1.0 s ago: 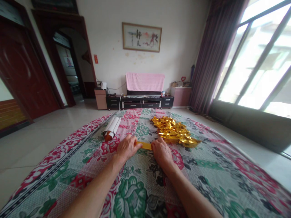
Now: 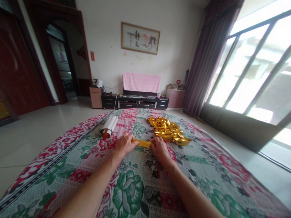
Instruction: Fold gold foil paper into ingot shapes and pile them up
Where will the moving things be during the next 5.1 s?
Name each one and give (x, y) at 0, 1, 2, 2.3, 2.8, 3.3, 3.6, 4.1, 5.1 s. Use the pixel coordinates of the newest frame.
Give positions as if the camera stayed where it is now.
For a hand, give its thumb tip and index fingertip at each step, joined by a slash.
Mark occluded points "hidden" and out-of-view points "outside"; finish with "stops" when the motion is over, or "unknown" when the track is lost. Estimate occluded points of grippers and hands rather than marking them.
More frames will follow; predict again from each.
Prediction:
gold foil paper sheet: (143, 144) (142, 143) (143, 132) (146, 137) (149, 138) (148, 138) (147, 139) (147, 139) (146, 141)
left hand: (138, 142)/(133, 141) (137, 140)/(138, 134) (133, 133)/(138, 133) (135, 137)/(141, 137) (147, 143)/(148, 143) (146, 139)/(146, 143) (145, 140)/(145, 144) (147, 141)/(147, 142) (144, 139)/(142, 143)
right hand: (153, 144)/(152, 143) (151, 143)/(150, 143) (154, 135)/(151, 133) (152, 137)/(152, 133) (150, 138)/(148, 135) (151, 137)/(147, 137) (150, 138)/(146, 138) (150, 137)/(147, 138) (148, 140)/(143, 138)

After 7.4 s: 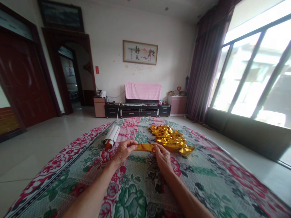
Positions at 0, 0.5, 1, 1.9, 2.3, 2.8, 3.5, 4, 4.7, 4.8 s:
gold foil paper sheet: (145, 147) (144, 149) (143, 150) (143, 155) (143, 154) (142, 155) (142, 154) (144, 155) (141, 154) (139, 154)
left hand: (137, 146)/(137, 145) (136, 147)/(136, 145) (134, 147)/(135, 146) (134, 152)/(137, 153) (135, 152)/(137, 153) (135, 152)/(137, 153) (135, 152)/(137, 153) (141, 153)/(137, 153) (130, 154)/(135, 152) (128, 153)/(134, 150)
right hand: (155, 145)/(152, 144) (154, 147)/(152, 146) (154, 149)/(151, 149) (153, 151)/(151, 155) (151, 152)/(150, 155) (151, 154)/(150, 156) stops

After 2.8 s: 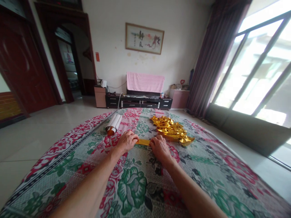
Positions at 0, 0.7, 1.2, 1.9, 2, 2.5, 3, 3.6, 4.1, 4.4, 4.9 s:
left hand: (136, 139)/(138, 140) (136, 140)/(138, 140) (143, 140)/(138, 140) (132, 141)/(136, 140) (130, 140)/(136, 137) (135, 139)/(138, 134) (138, 139)/(142, 139) (134, 141)/(138, 142) (137, 143)/(142, 145) (139, 145)/(143, 146) (137, 146)/(139, 146)
right hand: (152, 141)/(151, 143) (151, 142)/(151, 143) (151, 142)/(152, 143) (152, 142)/(152, 143) (152, 142)/(152, 142) (152, 142)/(152, 141) (152, 144)/(151, 144) (151, 145)/(149, 146) (151, 146)/(148, 146) (151, 145)/(148, 145) (149, 146)/(148, 149)

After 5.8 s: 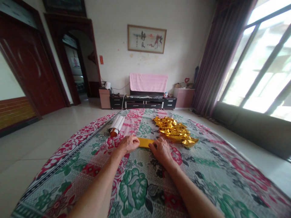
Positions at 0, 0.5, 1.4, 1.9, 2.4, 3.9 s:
gold foil paper sheet: (145, 143) (144, 143) (144, 143) (143, 139) (144, 135) (146, 138)
left hand: (138, 143)/(139, 144) (135, 143)/(138, 143) (135, 142)/(133, 141) (136, 136)/(133, 134) (138, 132)/(137, 131) (142, 133)/(142, 133)
right hand: (151, 144)/(153, 148) (151, 145)/(154, 148) (152, 145)/(153, 144) (150, 140)/(153, 145) (150, 139)/(153, 145) (147, 142)/(146, 136)

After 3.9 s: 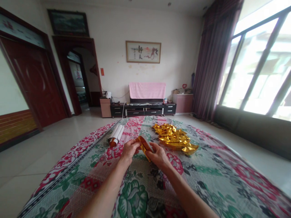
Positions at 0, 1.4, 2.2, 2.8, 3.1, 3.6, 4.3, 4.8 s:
gold foil paper sheet: (145, 147) (146, 152) (146, 152) (145, 153) stops
left hand: (141, 142)/(141, 142) (142, 142)/(142, 143) (141, 142)/(140, 143) (138, 146)/(139, 150) (138, 147)/(138, 150) (139, 148)/(138, 148) (141, 149)/(139, 148) (142, 153)/(140, 150)
right hand: (147, 151)/(145, 145) (145, 154)/(146, 155) (145, 156)/(146, 156) (146, 157)/(146, 155) (146, 159)/(145, 148) (146, 160)/(142, 157) (145, 160)/(142, 160) (147, 162)/(143, 159)

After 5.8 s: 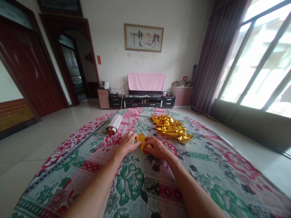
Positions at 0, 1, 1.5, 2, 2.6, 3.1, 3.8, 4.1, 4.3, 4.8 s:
left hand: (139, 143)/(137, 139) (137, 140)/(137, 139) (137, 140)/(137, 138) (137, 137)/(137, 137) (136, 136)/(136, 137) (135, 134)/(134, 136) (138, 141)/(135, 139) stops
right hand: (146, 149)/(143, 149) (144, 150)/(142, 150) (143, 150)/(140, 150) (143, 150)/(138, 151) (143, 149)/(138, 150) (143, 150)/(138, 150) (143, 150)/(138, 148) (144, 153)/(139, 152) (147, 156)/(140, 154) (146, 158)/(143, 160)

